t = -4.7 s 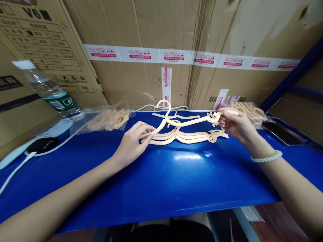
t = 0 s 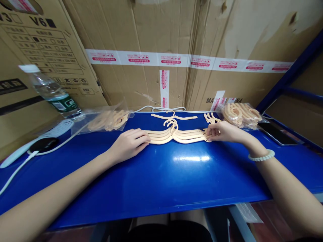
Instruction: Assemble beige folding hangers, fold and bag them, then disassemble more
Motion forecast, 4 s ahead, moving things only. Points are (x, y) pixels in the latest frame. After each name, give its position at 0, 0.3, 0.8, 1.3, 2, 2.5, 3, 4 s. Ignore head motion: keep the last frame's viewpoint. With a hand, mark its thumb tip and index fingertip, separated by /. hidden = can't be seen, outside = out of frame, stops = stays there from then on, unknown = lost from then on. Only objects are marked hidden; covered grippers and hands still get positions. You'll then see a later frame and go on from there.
left hand: (148, 141)/(149, 142) (148, 142)/(150, 143) (144, 140)/(149, 143) (139, 135)/(143, 141) (140, 131)/(145, 132) (140, 132)/(142, 137) (137, 134)/(136, 145) (153, 152)/(149, 155)
right hand: (207, 139)/(209, 138) (214, 123)/(216, 125) (220, 135)/(222, 137) (218, 134)/(221, 136) (217, 137)/(220, 138) (216, 134)/(220, 136) (222, 115)/(220, 117) (194, 116)/(191, 117)

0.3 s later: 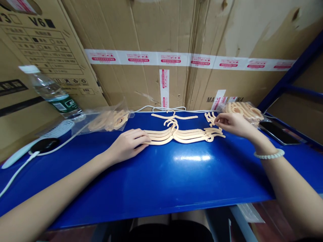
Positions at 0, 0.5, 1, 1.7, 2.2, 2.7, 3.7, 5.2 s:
beige folding hanger: (175, 116) (175, 116) (175, 116) (175, 116) (175, 116) (175, 116) (175, 116) (171, 129)
left hand: (148, 142)/(150, 143) (144, 140)/(149, 143) (139, 135)/(143, 141) (140, 131)/(145, 132) (139, 132)/(142, 137) (137, 134)/(136, 145) (153, 152)/(149, 155) (151, 141)/(156, 133)
right hand: (215, 123)/(216, 125) (220, 134)/(223, 136) (218, 134)/(222, 135) (217, 136)/(221, 138) (216, 134)/(220, 136) (223, 114)/(221, 116) (194, 116)/(191, 116) (195, 140)/(200, 141)

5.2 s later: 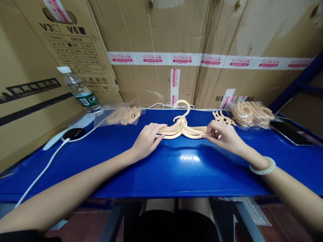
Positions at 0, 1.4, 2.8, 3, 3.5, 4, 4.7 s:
beige folding hanger: (182, 125) (182, 127) (181, 126) (182, 126) (181, 126) (181, 125) (180, 137)
beige hanger end piece: hidden (227, 117) (218, 125) (218, 124) (219, 122) (225, 117) (223, 140)
left hand: (164, 134)/(168, 127) (165, 137)/(171, 134) (163, 135)/(170, 132) (163, 135)/(170, 132) (163, 135)/(171, 131) (164, 136)/(168, 132) (163, 141)/(160, 144)
right hand: (204, 135)/(209, 137) (228, 111)/(227, 112) (213, 128)/(212, 131) (212, 129)/(213, 131) (211, 127)/(213, 130) (217, 119)/(216, 121) (223, 140)/(225, 138)

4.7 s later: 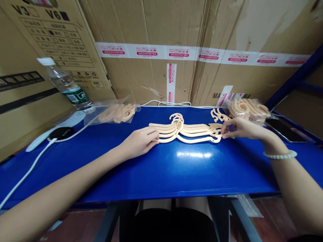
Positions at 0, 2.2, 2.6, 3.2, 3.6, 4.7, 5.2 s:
beige folding hanger: (178, 131) (178, 131) (178, 131) (178, 131) (178, 131) (185, 121) (185, 117)
beige folding hanger: (177, 136) (179, 130) (179, 130) (179, 130) (179, 130) (184, 123) (185, 122)
bunch of beige hangers: (179, 126) (179, 126) (179, 126) (179, 126) (179, 126) (184, 117) (185, 114)
beige hanger end piece: (220, 137) (218, 132) (218, 132) (218, 132) (218, 132) (224, 126) (219, 124)
pile of beige hanger end pieces: (220, 116) (220, 114) (209, 115) (213, 112) (211, 110) (213, 109) (213, 109)
left hand: (158, 139)/(156, 142) (160, 138)/(163, 138) (160, 138)/(163, 139) (160, 138)/(163, 138) (160, 138)/(163, 138) (173, 131)/(169, 118) (178, 155)/(182, 146)
right hand: (220, 138)/(222, 135) (210, 113)/(213, 111) (213, 116)/(206, 113) (219, 112)/(215, 110) (211, 111)/(214, 109) (193, 127)/(192, 117) (209, 115)/(206, 112)

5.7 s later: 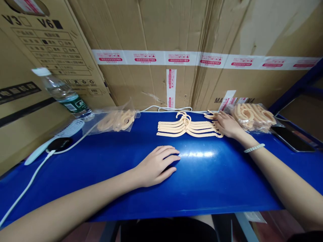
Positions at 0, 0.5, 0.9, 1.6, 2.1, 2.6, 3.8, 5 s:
beige folding hanger: (186, 131) (186, 131) (186, 131) (186, 131) (186, 130) (185, 125) (198, 128) (191, 134)
beige hanger end piece: (221, 136) (221, 136) (221, 136) (221, 136) (221, 136) (221, 129) hidden hidden
beige hanger end piece: (211, 117) (211, 117) (212, 117) (179, 141) (159, 133) (149, 128) (149, 130) (144, 132)
left hand: (176, 168)/(181, 160) (175, 168)/(181, 161) (175, 165)/(181, 159) (175, 154)/(174, 145) (166, 138)/(163, 142) (158, 131)/(156, 133) (160, 133)/(155, 136) (158, 133)/(150, 137)
right hand: (215, 121)/(213, 118) (214, 121)/(211, 118) (214, 120)/(212, 115) (193, 145)/(182, 138) (192, 149)/(186, 129) (190, 142)/(188, 125) (204, 132)/(202, 132) (201, 140)/(195, 138)

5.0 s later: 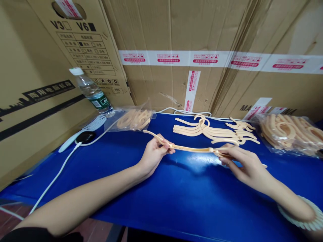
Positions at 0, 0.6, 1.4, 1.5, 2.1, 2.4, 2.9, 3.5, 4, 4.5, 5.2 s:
beige folding hanger: (212, 150) (217, 141) (205, 150) (204, 154) (204, 150) (204, 149) (203, 148) (203, 147) (204, 146) stops
beige hanger end piece: hidden (246, 141) (262, 165) (262, 163) (260, 161) (258, 157) (251, 156) stops
beige hanger end piece: (159, 139) (159, 141) (157, 155) (156, 156) (158, 154) (159, 152) (159, 151) (159, 150) (161, 149) stops
left hand: (175, 144)/(166, 145) (175, 143)/(166, 143) (192, 200)/(199, 182) (193, 200)/(199, 181) (191, 198)/(199, 175) (191, 199)/(199, 175) (191, 192)/(197, 173) (190, 193)/(197, 172) (191, 193)/(198, 170) (190, 193)/(198, 174) (190, 192)/(198, 174)
right hand: (223, 158)/(215, 155) (224, 154)/(222, 154) (218, 160)/(215, 160) (217, 161)/(215, 163) (220, 158)/(217, 159) (219, 156)/(218, 157) (245, 153)/(240, 149) (260, 155)/(263, 159) (261, 154)/(262, 157) (267, 156)/(265, 158) (266, 156)/(265, 159)

